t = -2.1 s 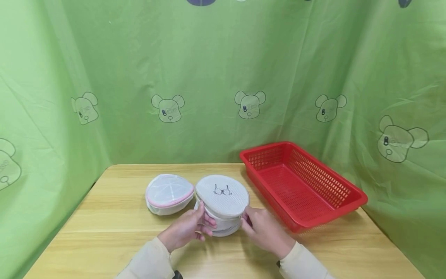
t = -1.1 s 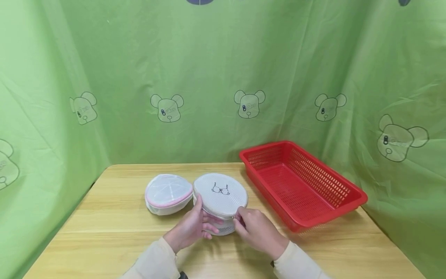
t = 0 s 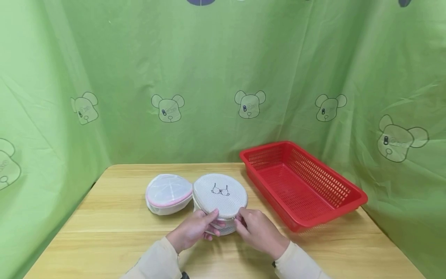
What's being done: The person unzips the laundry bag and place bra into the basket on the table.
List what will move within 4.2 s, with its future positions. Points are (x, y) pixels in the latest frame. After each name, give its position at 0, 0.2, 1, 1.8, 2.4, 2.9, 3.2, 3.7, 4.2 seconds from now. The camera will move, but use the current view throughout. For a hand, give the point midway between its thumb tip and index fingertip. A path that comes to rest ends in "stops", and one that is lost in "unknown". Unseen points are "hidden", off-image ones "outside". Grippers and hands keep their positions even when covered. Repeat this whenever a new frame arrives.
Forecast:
right hand: (247, 220) (248, 221) (251, 220) (253, 219) (254, 219) (255, 218) (256, 218) stops

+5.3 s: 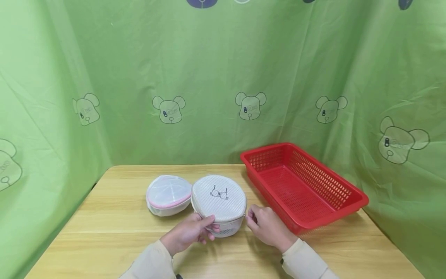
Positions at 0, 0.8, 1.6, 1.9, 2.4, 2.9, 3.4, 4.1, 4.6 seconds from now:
left hand: (228, 220) (228, 221) (225, 223) (225, 224) (222, 224) (219, 224) (217, 224) stops

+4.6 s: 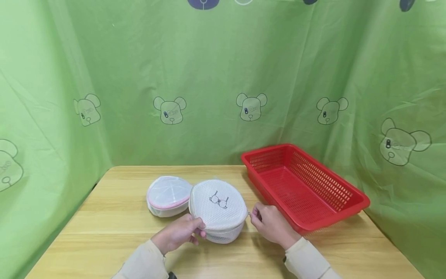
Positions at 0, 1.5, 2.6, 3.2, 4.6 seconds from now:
left hand: (215, 228) (214, 232) (214, 224) (216, 220) (225, 219)
right hand: (264, 214) (265, 210) (265, 213) (265, 214) (253, 222)

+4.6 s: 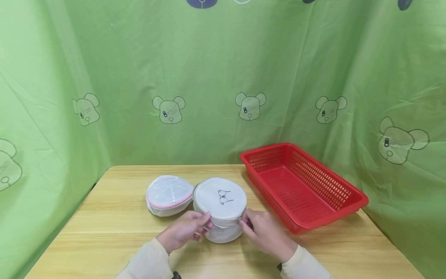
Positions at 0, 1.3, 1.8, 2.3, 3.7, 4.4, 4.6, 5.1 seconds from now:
left hand: (224, 218) (235, 223) (234, 223) (232, 223) (226, 224) (225, 224) (225, 224) (224, 220)
right hand: (252, 221) (243, 226) (246, 226) (249, 225) (253, 222) stops

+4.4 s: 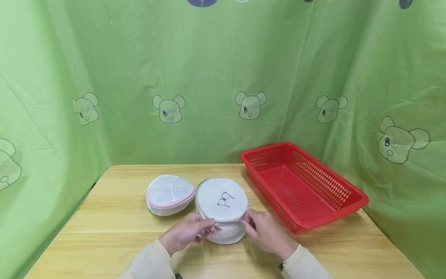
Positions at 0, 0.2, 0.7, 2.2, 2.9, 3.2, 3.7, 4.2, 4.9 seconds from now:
round white mesh laundry bag with bra logo: (222, 210) (222, 210) (222, 211) (225, 211) (224, 212) (222, 213) (221, 217) stops
left hand: (225, 224) (225, 223) (224, 220) (214, 203) (215, 208) (217, 214) (223, 221) (227, 224) (227, 228)
right hand: (255, 222) (255, 222) (255, 221) (260, 221) (263, 218) (262, 217) (258, 215) (248, 219) (246, 219)

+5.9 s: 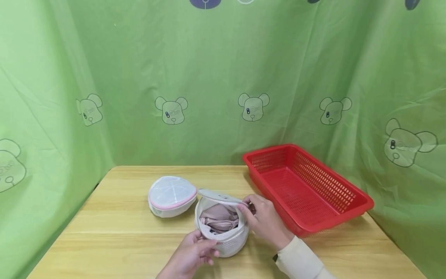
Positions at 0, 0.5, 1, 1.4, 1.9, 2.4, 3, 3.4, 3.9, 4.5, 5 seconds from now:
round white mesh laundry bag with bra logo: (222, 223) (220, 223) (219, 224) (218, 224) (217, 225) (213, 227) stops
left hand: (228, 236) (228, 240) (228, 246) (230, 248) (233, 248) (232, 248) (229, 242) (224, 239) (213, 236) stops
right hand: (251, 205) (254, 198) (258, 192) (258, 188) (258, 190) (254, 195) (255, 202) (257, 202) (258, 200) (246, 199) (229, 206)

